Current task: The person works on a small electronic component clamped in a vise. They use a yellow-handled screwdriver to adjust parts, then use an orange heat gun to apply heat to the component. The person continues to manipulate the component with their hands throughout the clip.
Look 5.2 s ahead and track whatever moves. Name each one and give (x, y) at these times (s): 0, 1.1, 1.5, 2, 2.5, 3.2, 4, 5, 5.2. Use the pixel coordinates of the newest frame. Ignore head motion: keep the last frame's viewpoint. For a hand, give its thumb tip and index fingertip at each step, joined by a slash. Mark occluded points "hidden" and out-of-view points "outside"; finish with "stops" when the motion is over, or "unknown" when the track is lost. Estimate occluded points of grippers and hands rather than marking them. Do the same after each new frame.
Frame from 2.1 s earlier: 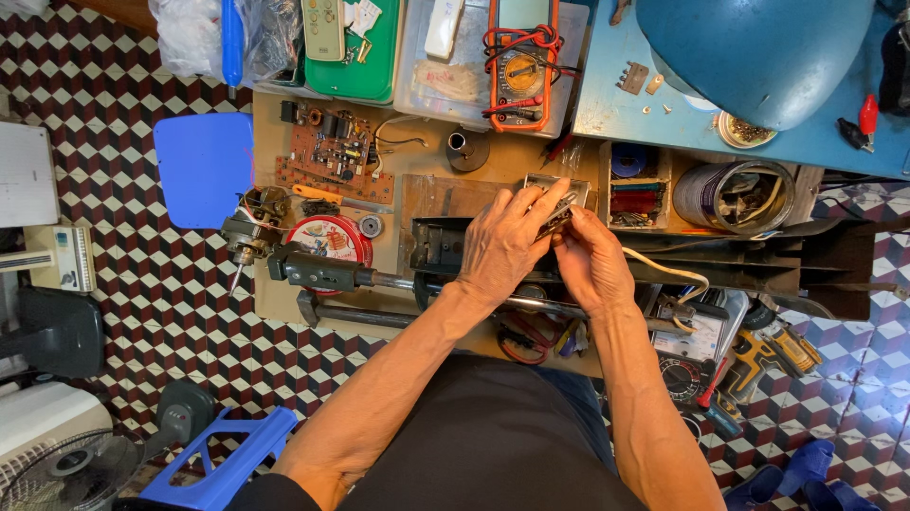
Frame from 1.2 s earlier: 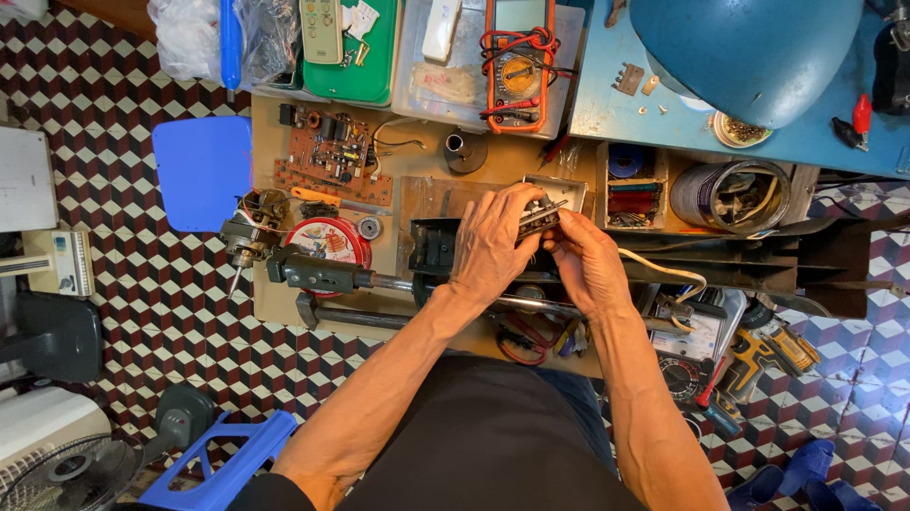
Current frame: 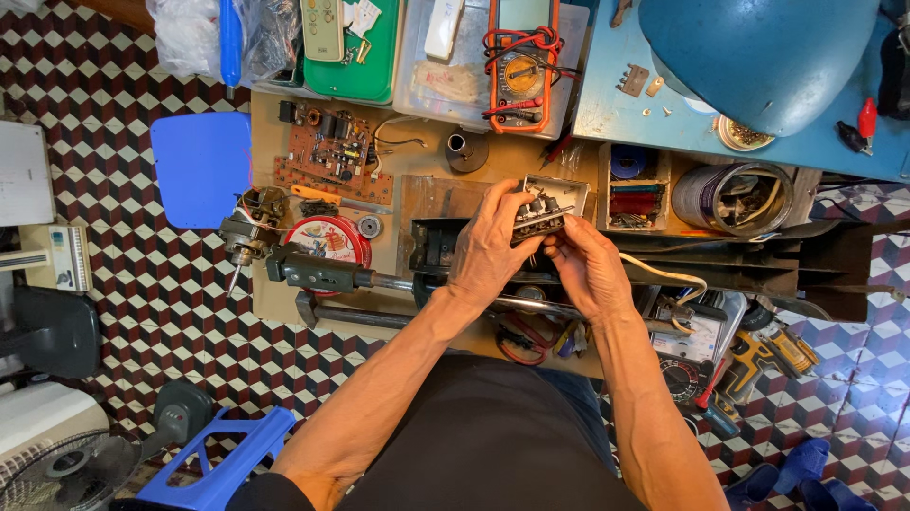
metal push-button switch assembly: (539, 217) (549, 217) (551, 220) (533, 216) (519, 202) stops
left hand: (541, 237)/(527, 196) (539, 243)/(549, 186) (543, 240)/(554, 188) (536, 231)/(533, 188) (520, 214)/(513, 189) (519, 211)/(516, 191) (521, 210)/(518, 195) (524, 221)/(509, 200) (523, 220)/(510, 200)
right hand: (570, 220)/(558, 218) (579, 217)/(570, 212) (575, 220)/(570, 213) (564, 208)/(557, 210) (543, 208)/(536, 198) (535, 210)/(540, 193) (539, 212)/(540, 194) (548, 207)/(543, 206) (545, 208)/(539, 210)

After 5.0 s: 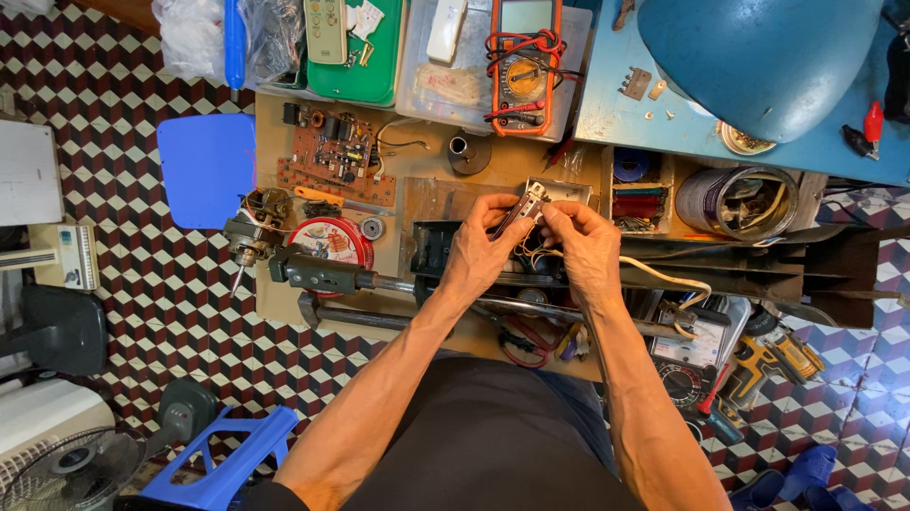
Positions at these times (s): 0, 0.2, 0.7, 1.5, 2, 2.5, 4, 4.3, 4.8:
metal push-button switch assembly: (522, 209) (523, 209) (523, 209) (542, 214) (549, 219) (549, 218) (519, 218) stops
left hand: (525, 224)/(510, 202) (523, 223)/(511, 203) (523, 223)/(514, 205) (534, 237)/(537, 182) (538, 248)/(551, 195) (539, 250)/(546, 196) (503, 220)/(518, 200) stops
right hand: (549, 210)/(544, 208) (546, 211)/(541, 212) (546, 211)/(541, 210) (573, 211)/(555, 209) (578, 214)/(561, 208) (577, 216)/(558, 205) (539, 222)/(541, 199) stops

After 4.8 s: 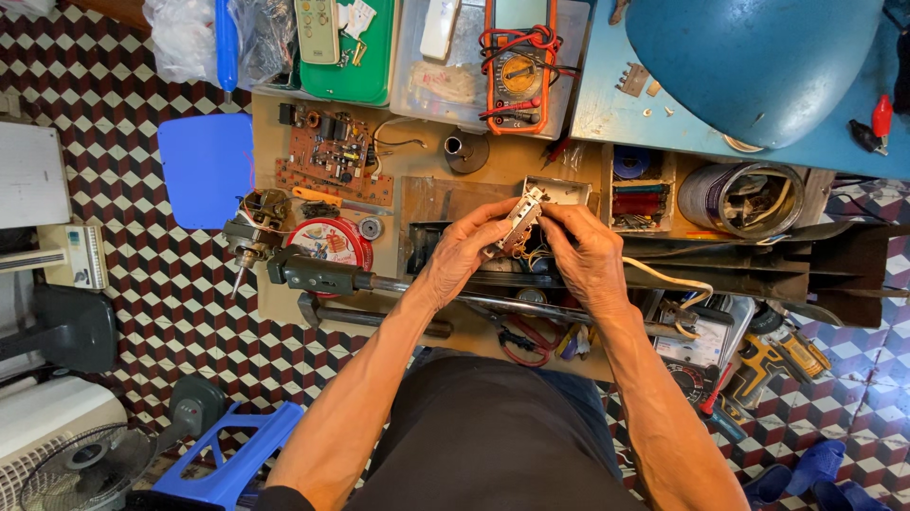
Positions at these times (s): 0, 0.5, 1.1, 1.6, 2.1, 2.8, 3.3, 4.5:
metal push-button switch assembly: (520, 221) (521, 222) (525, 220) (526, 223) (526, 224) (525, 226) (522, 222) (540, 221)
left hand: (504, 223)/(521, 206) (504, 223)/(520, 208) (510, 224)/(525, 201) (511, 223)/(528, 203) (512, 226)/(527, 207) (511, 227)/(527, 208) (508, 225)/(525, 204) (540, 252)/(536, 183)
right hand: (542, 222)/(543, 204) (544, 223)/(545, 204) (544, 223)/(547, 204) (546, 222)/(549, 204) (546, 225)/(547, 207) (548, 226)/(549, 208) (545, 229)/(547, 208) (576, 211)/(560, 202)

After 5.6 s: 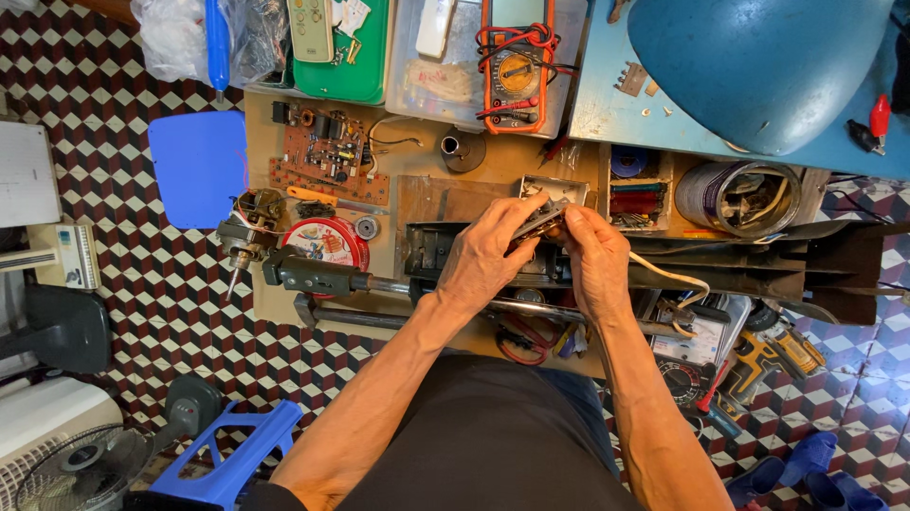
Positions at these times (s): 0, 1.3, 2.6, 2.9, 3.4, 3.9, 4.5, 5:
metal push-button switch assembly: (540, 221) (538, 219) (536, 215) (537, 215) (531, 215) (528, 216) stops
left hand: (535, 244)/(543, 195) (538, 237)/(540, 194) (536, 235)/(539, 193) (537, 236)/(540, 193) (537, 239)/(532, 183) (535, 238)/(530, 185) (536, 239)/(528, 184) (535, 236)/(516, 186)
right hand: (574, 214)/(558, 208) (570, 212)/(556, 206) (567, 213)/(557, 204) (570, 214)/(558, 204) (566, 218)/(557, 203) (564, 221)/(556, 204) (560, 222)/(553, 201) (549, 221)/(547, 196)

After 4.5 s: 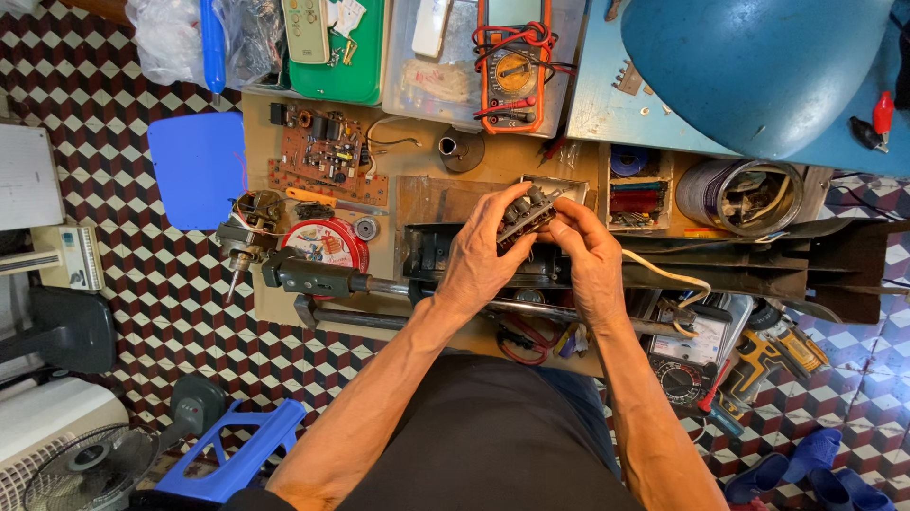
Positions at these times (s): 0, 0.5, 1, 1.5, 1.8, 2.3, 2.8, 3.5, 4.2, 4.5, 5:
metal push-button switch assembly: (525, 216) (521, 215) (507, 213) (501, 204) (499, 206) (506, 207) (508, 208) (508, 208) (536, 218) stops
left hand: (534, 239)/(526, 184) (534, 236)/(514, 186) (519, 224)/(501, 195) (493, 206)/(496, 196) (487, 207)/(494, 195) (494, 210)/(499, 199) (494, 211)/(501, 199) (496, 212)/(503, 200) (544, 238)/(526, 191) stops
right hand: (558, 222)/(552, 200) (548, 220)/(546, 195) (538, 215)/(538, 194) (516, 211)/(523, 184) (518, 205)/(519, 186) (524, 201)/(524, 194) (525, 201)/(526, 195) (525, 201)/(527, 198) (573, 218)/(557, 208) (573, 220)/(559, 209) (568, 225)/(556, 208)

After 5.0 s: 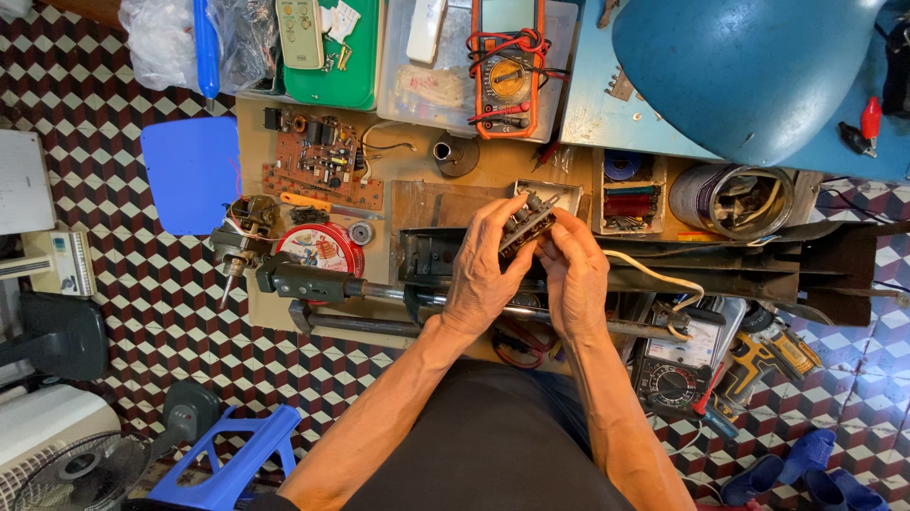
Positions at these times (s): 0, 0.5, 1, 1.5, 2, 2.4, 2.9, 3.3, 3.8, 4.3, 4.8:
metal push-button switch assembly: (526, 226) (520, 228) (519, 217) (511, 216) (509, 216) (508, 216) (509, 216) (511, 216) (522, 209) (542, 216) (549, 220)
left hand: (533, 245)/(519, 194) (529, 242)/(514, 206) (510, 223)/(513, 208) (495, 221)/(506, 203) (492, 223)/(503, 204) (492, 223)/(503, 204) (492, 223)/(503, 203) (494, 224)/(506, 205) (530, 224)/(514, 181) (549, 238)/(540, 187) (553, 246)/(549, 195)
right hand: (561, 228)/(549, 211) (555, 231)/(540, 212) (536, 218)/(538, 202) (526, 215)/(530, 204) (523, 217)/(525, 207) (524, 217)/(526, 208) (524, 217)/(526, 210) (526, 218)/(527, 210) (550, 211)/(554, 195) (563, 219)/(566, 196) (565, 221)/(569, 197)

